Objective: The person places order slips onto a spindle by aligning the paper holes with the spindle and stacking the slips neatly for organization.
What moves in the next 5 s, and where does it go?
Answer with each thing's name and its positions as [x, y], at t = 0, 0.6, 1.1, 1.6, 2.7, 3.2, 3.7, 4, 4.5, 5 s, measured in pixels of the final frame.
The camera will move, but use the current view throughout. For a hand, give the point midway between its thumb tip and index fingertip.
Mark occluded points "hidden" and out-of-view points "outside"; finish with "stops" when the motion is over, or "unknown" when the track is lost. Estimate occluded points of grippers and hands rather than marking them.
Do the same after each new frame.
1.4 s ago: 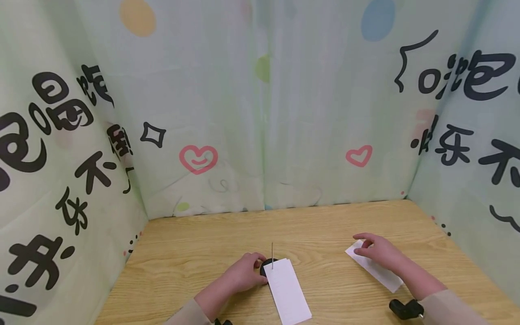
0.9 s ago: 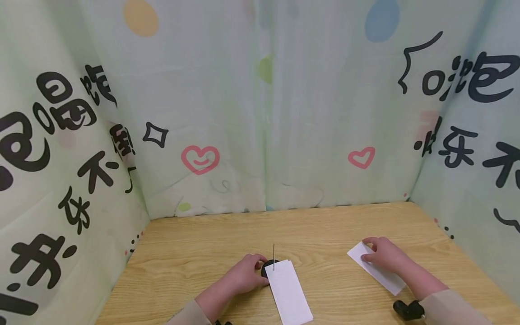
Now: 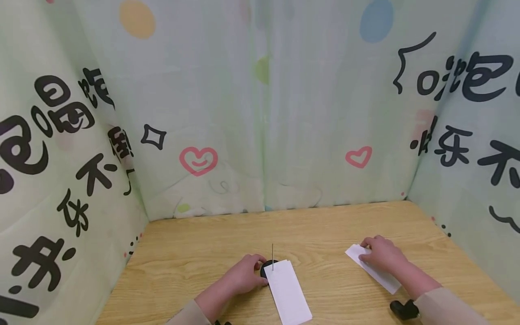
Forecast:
white paper order slip: [373, 270] [374, 275] [371, 278] [356, 275] [320, 271] [311, 271] [302, 268] [295, 267] [288, 270] [286, 268]
left hand: [275, 269] [275, 270] [275, 269] [275, 269] [275, 269] [273, 261] [275, 243] [278, 240] stops
right hand: [365, 249] [364, 252] [366, 249] [354, 246] [323, 242] [315, 241] [308, 238] [301, 237] [294, 239] [293, 238]

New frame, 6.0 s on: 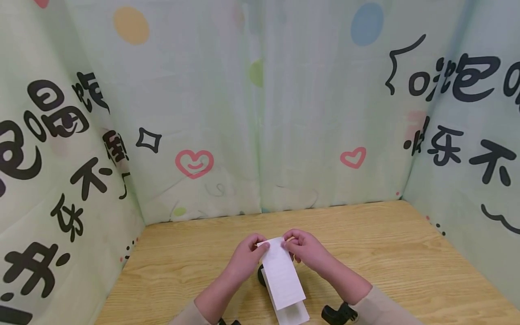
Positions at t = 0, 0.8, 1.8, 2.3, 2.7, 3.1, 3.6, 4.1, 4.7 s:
white paper order slip: [282, 272] [284, 270] [284, 279] [285, 284] [286, 286] [286, 287] [288, 289] [289, 292] hidden
left hand: [276, 242] [273, 243] [275, 250] [275, 256] [275, 260] [274, 262] [275, 265] [275, 267] unknown
right hand: [288, 240] [287, 242] [289, 248] [289, 253] [289, 256] [291, 262] [294, 266] [295, 268] unknown

